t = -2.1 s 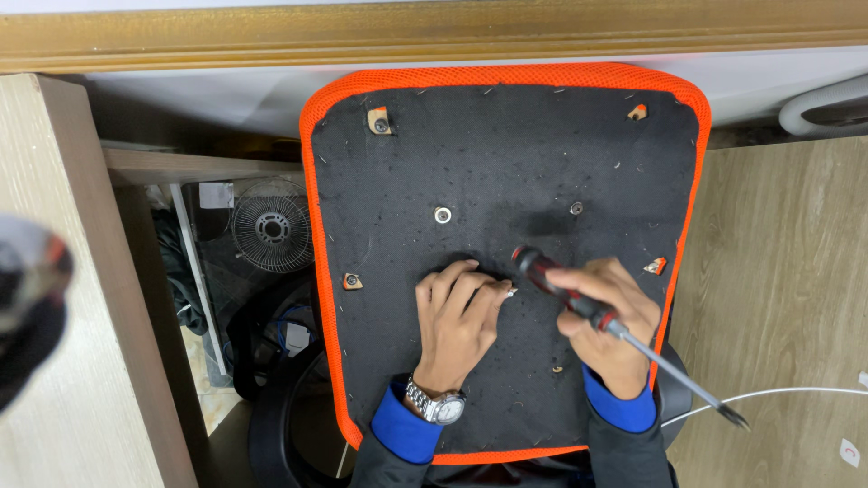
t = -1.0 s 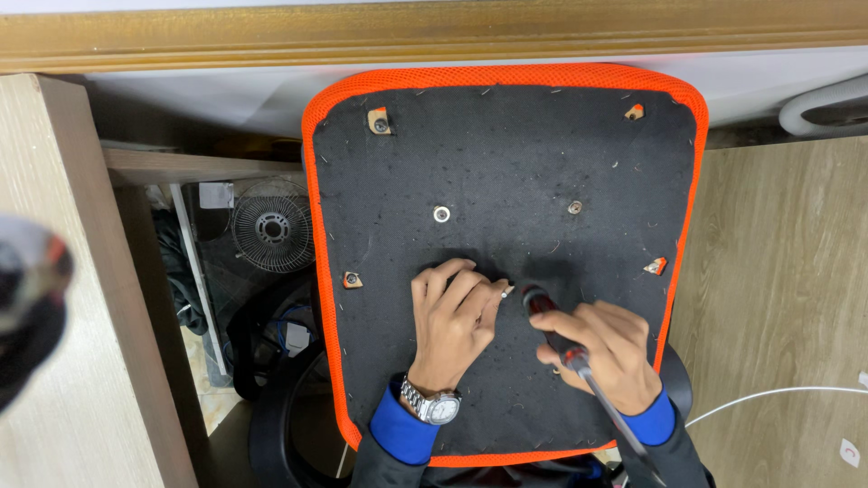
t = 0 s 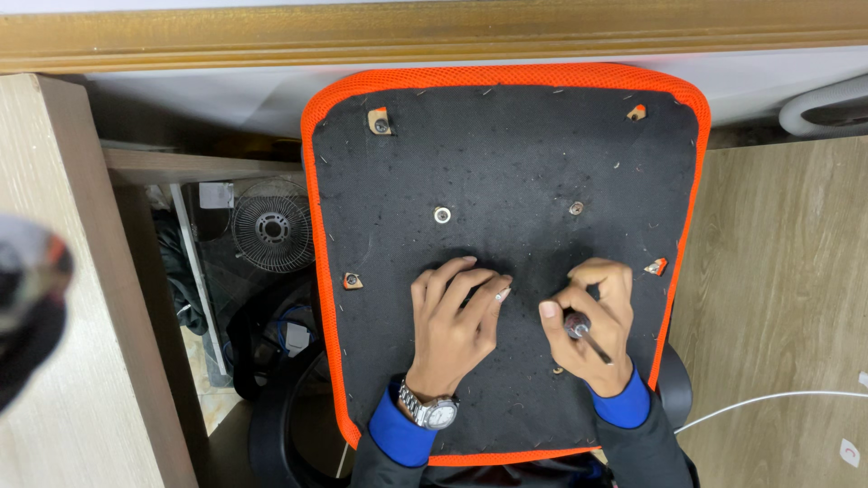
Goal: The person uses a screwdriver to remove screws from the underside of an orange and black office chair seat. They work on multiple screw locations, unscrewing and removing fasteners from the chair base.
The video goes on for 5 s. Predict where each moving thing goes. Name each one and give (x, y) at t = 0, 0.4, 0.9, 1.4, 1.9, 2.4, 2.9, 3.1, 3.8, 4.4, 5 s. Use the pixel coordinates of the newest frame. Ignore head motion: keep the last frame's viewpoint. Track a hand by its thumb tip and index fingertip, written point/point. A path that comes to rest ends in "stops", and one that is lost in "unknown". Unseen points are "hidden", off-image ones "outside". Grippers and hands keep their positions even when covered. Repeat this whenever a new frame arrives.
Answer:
red and black screwdriver: (578, 327) (598, 304) (589, 271) (584, 270) (599, 270) (587, 354) (610, 430) (545, 353) (605, 430) (562, 358) (609, 406)
left hand: (504, 289)/(506, 279) (505, 292)/(507, 272) (494, 294)/(509, 276) (505, 308)/(511, 297) (503, 295)/(502, 288) stops
right hand: (543, 298)/(559, 306) (561, 293)/(562, 291) (568, 284)/(560, 271) (560, 282)/(557, 263) (585, 282)/(569, 260) (546, 358)/(564, 332) (541, 388)/(570, 374) (513, 343)/(533, 334) (523, 370)/(553, 359) (515, 340)/(546, 335) (538, 373)/(569, 365)

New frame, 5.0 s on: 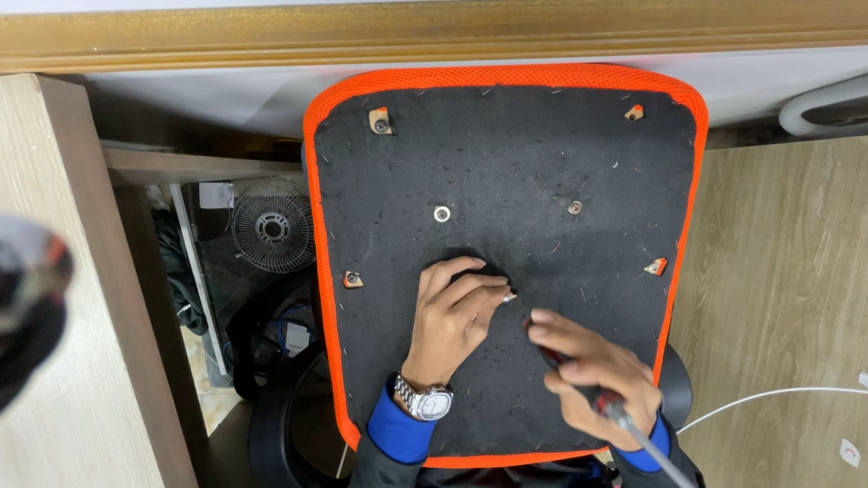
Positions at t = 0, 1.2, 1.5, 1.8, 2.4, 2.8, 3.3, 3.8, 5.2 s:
red and black screwdriver: (609, 404) (565, 356) (580, 431) (617, 422) (600, 330) (597, 339) (591, 382) (587, 380) (582, 367)
right hand: (539, 371)/(569, 363) (524, 340)/(542, 330) (540, 424)/(563, 412) (538, 387)/(562, 374) (588, 331)/(606, 300) (613, 377)/(677, 375) (590, 419)/(639, 388) (590, 423)/(625, 380) (576, 388)/(658, 441)

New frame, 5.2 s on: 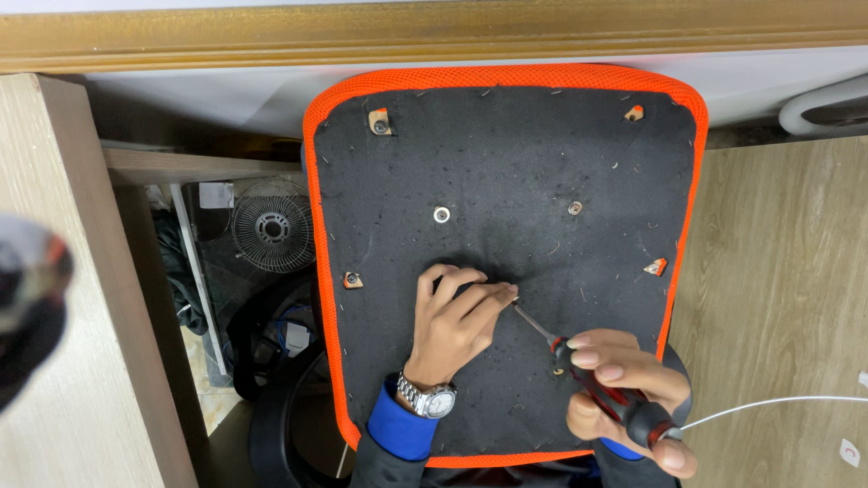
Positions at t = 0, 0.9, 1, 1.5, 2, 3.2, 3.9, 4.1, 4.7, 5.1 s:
red and black screwdriver: (583, 369) (578, 369) (584, 367) (585, 375) (589, 368) (576, 382) (576, 381) (575, 379) (575, 377) (558, 387)
right hand: (577, 390)/(660, 443) (568, 400)/(666, 455) (578, 406)/(673, 453) (583, 399)/(668, 455) (658, 435)/(627, 372) (576, 422)/(636, 444) (569, 415)/(653, 464) (593, 423)/(666, 464) (570, 389)/(611, 384) (527, 413)/(581, 403)

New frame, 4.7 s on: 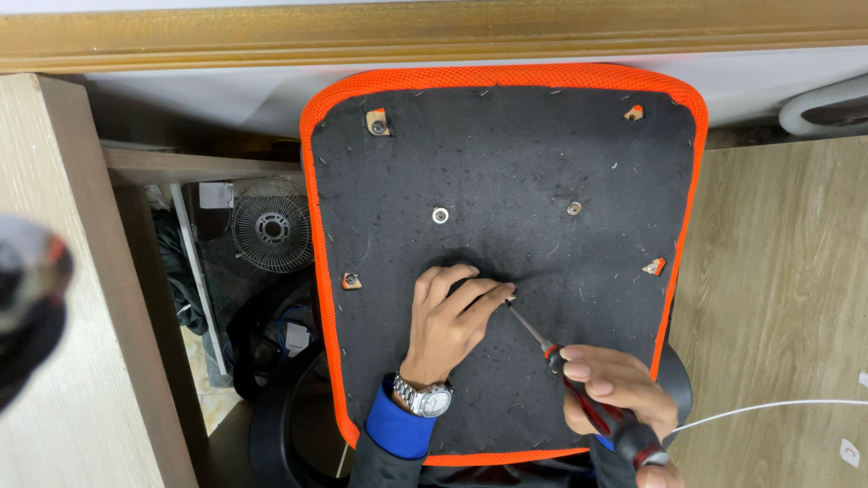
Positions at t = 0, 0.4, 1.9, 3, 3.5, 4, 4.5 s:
red and black screwdriver: (574, 378) (557, 388) (580, 364) (558, 381) (562, 383) (571, 377) (569, 379)
right hand: (569, 390)/(610, 385) (525, 414)/(579, 404) (594, 400)/(669, 437) (548, 406)/(615, 463) (546, 422)/(633, 477) (558, 404)/(641, 469) (583, 424)/(651, 473)

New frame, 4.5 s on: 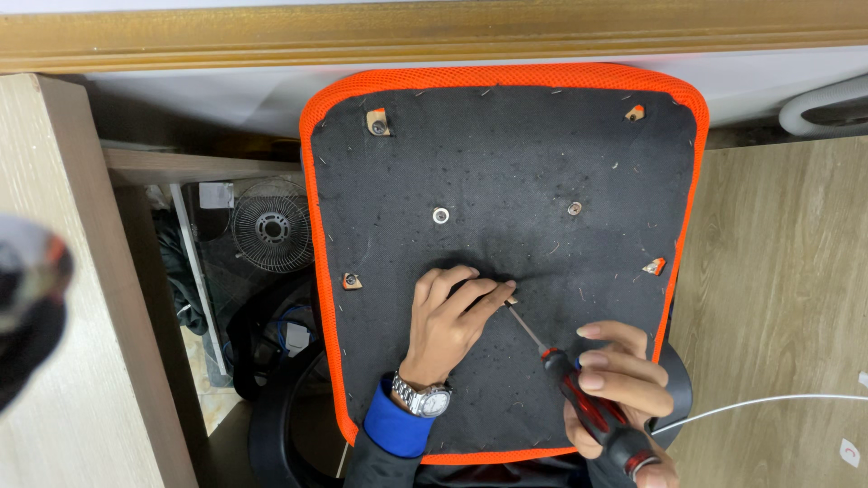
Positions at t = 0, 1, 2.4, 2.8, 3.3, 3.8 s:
red and black screwdriver: (570, 380) (565, 382) (537, 403) (554, 373) (586, 355) (564, 354)
left hand: (502, 297)/(511, 283) (501, 298)/(511, 282) (500, 300)/(513, 287) (501, 297)/(517, 286) (490, 283)/(487, 269) (473, 273)/(483, 258)
right hand: (583, 424)/(652, 473) (573, 403)/(619, 452) (519, 398)/(530, 413) (541, 395)/(642, 452) (586, 365)/(688, 404) (562, 363)/(627, 414)

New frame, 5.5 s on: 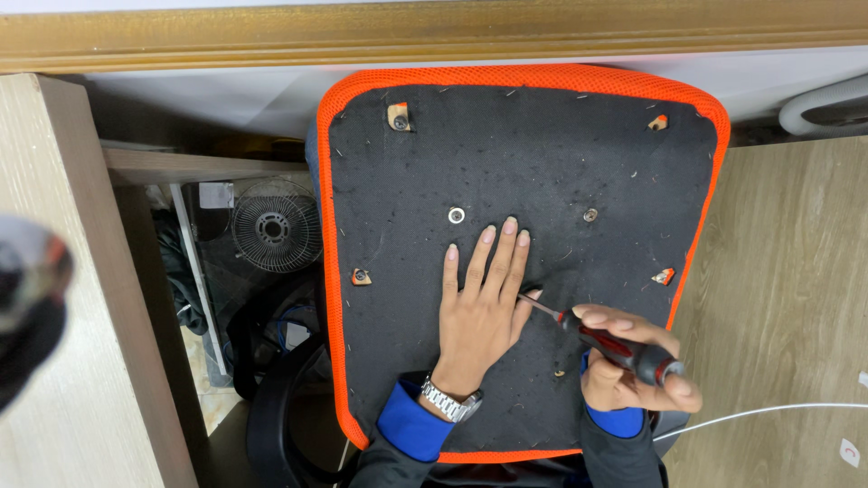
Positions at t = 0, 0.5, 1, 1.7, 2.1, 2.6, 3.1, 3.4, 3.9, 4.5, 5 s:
red and black screwdriver: (590, 332) (584, 342) (587, 336) (592, 338) (578, 347) (590, 337) (589, 338) (592, 335) (587, 337) (593, 329) (595, 322)
small metal screw: (521, 296) (521, 296) (519, 295) (523, 296) (523, 299) (523, 297) (522, 296) (524, 296) (522, 294) (526, 295) (530, 279)
left hand: (538, 292)/(522, 235) (530, 292)/(528, 238) (531, 298)/(530, 242) (524, 298)/(535, 250) (522, 299)/(538, 253) (518, 299)/(536, 257) (520, 300)/(538, 258) (520, 300)/(537, 258) (519, 299)/(534, 256) (504, 294)/(531, 270) (505, 296)/(517, 283)
right hand: (601, 362)/(671, 362) (579, 357)/(648, 376) (601, 369)/(668, 379) (593, 362)/(664, 380) (570, 372)/(637, 391) (600, 360)/(675, 381) (611, 372)/(683, 394) (605, 352)/(680, 362) (583, 368)/(666, 380) (597, 363)/(676, 365) (627, 357)/(700, 358)

